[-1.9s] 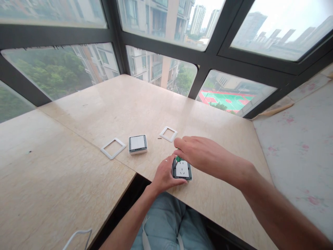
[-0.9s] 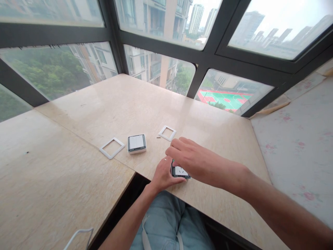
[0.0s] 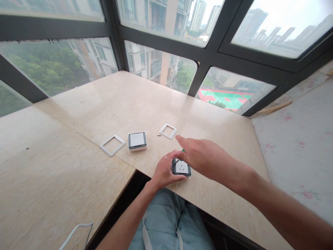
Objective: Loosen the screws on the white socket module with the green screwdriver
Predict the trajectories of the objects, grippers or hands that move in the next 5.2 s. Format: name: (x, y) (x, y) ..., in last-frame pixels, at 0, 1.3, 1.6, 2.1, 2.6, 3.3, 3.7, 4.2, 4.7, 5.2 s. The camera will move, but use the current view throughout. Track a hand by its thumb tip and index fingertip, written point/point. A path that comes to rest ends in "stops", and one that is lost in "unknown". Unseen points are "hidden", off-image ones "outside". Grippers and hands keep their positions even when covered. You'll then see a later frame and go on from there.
green-handled screwdriver: (183, 153) (184, 151) (185, 155) (187, 153) (213, 144) (193, 166) stops
left hand: (187, 177)/(178, 155) (187, 178)/(179, 154) (184, 179)/(179, 152) (182, 178)/(179, 151) (184, 178)/(172, 147) (184, 185)/(171, 146) (185, 185)/(173, 148) (185, 187)/(175, 149) stops
right hand: (178, 153)/(180, 149) (184, 152)/(179, 144) (196, 155)/(189, 159) (197, 153)/(189, 155) (217, 133)/(220, 130) (186, 181)/(182, 166) (187, 180)/(183, 166) (189, 181)/(184, 166) (189, 182)/(186, 167) (189, 183)/(184, 165)

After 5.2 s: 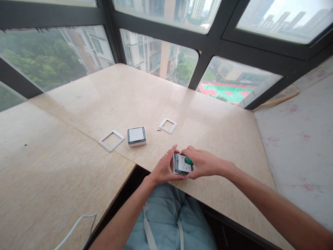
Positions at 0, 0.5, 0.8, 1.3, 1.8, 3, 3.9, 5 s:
green-handled screwdriver: (192, 161) (194, 162) (194, 162) (194, 164) (202, 161) (205, 151) (201, 151) (194, 150)
left hand: (186, 180)/(177, 145) (186, 181)/(177, 145) (186, 182)/(177, 145) (186, 182)/(177, 145) (187, 181)/(179, 145) (186, 181)/(182, 148) (187, 180)/(183, 149) (187, 179)/(182, 151)
right hand: (189, 177)/(184, 160) (191, 175)/(186, 161) (190, 174)/(187, 161) (190, 175)/(187, 161) (187, 166)/(186, 158) (199, 143)/(201, 150) (193, 143)/(196, 149) (187, 152)/(195, 147)

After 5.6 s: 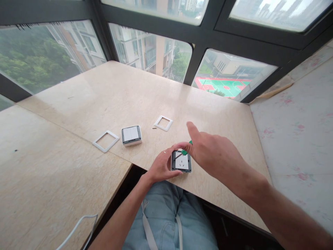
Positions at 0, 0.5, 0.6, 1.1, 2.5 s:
right hand: (182, 144)/(188, 137) (179, 149)/(180, 136) (183, 144)/(187, 142) (186, 145)/(191, 145) (183, 148)/(185, 142)

